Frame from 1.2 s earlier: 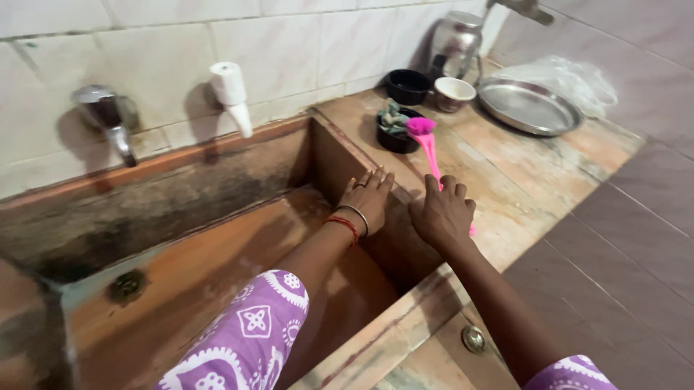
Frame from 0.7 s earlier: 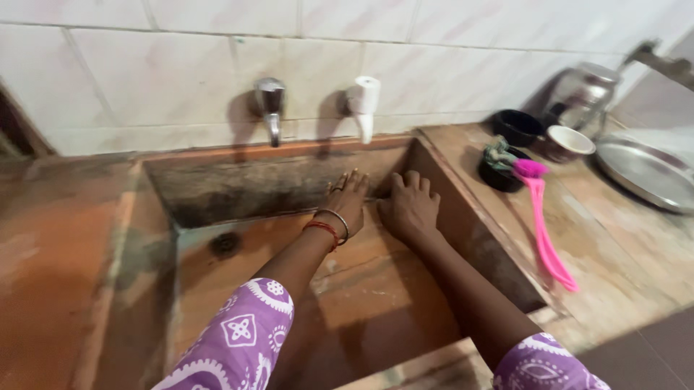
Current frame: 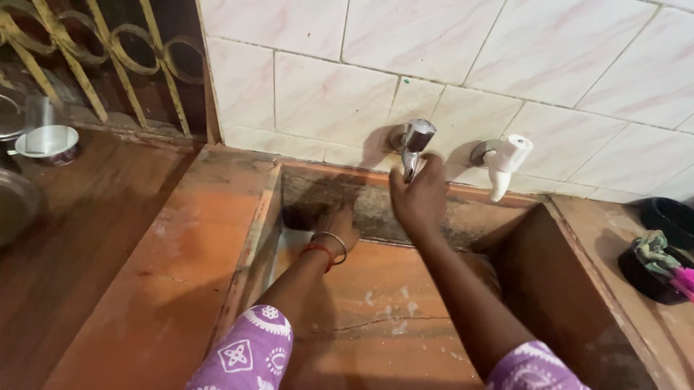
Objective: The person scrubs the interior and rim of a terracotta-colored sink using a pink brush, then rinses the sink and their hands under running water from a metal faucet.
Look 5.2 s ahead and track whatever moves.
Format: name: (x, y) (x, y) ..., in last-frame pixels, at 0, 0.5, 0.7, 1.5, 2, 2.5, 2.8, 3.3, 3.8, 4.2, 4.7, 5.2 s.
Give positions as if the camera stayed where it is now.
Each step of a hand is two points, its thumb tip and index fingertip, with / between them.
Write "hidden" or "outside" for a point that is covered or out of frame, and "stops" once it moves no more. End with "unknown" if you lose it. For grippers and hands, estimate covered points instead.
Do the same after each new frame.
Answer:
left hand: (352, 227)/(350, 195) (387, 185)/(389, 197) (382, 182)/(398, 189) (379, 195)/(388, 198) (383, 185)/(392, 187) (394, 190)/(406, 192) (380, 187)/(396, 188) (393, 183)/(405, 182) (379, 175)/(386, 181) (370, 193)/(384, 195) (345, 191)/(358, 189) (363, 175)/(368, 175)
right hand: (395, 172)/(424, 161) (406, 140)/(432, 139) (421, 138)/(412, 117) (391, 186)/(386, 189) (399, 196)/(389, 191) (456, 112)/(440, 111) (417, 183)/(404, 190) (413, 127)/(410, 115) (402, 194)/(388, 191) (400, 183)/(387, 179) (395, 189)/(387, 185) (392, 189)/(390, 186)

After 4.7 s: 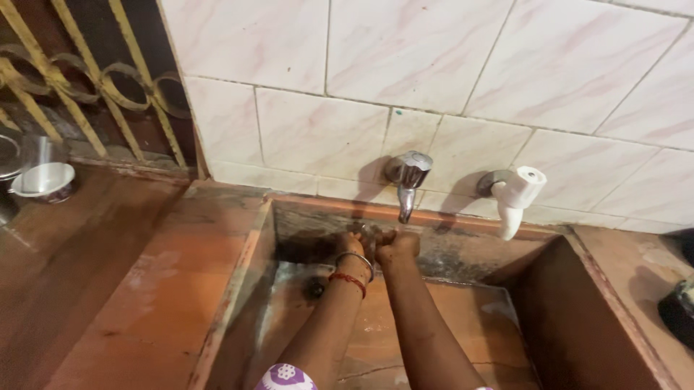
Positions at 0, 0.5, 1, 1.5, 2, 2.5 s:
left hand: (346, 232)/(360, 229) (365, 214)/(370, 214) (383, 221)/(394, 219) (391, 222)/(404, 218) (383, 220)/(393, 228) (311, 188)/(320, 188)
right hand: (399, 229)/(390, 225) (396, 230)/(394, 228) (412, 225)/(404, 222) (430, 227)/(420, 226) (399, 227)/(390, 220) (343, 185)/(327, 192)

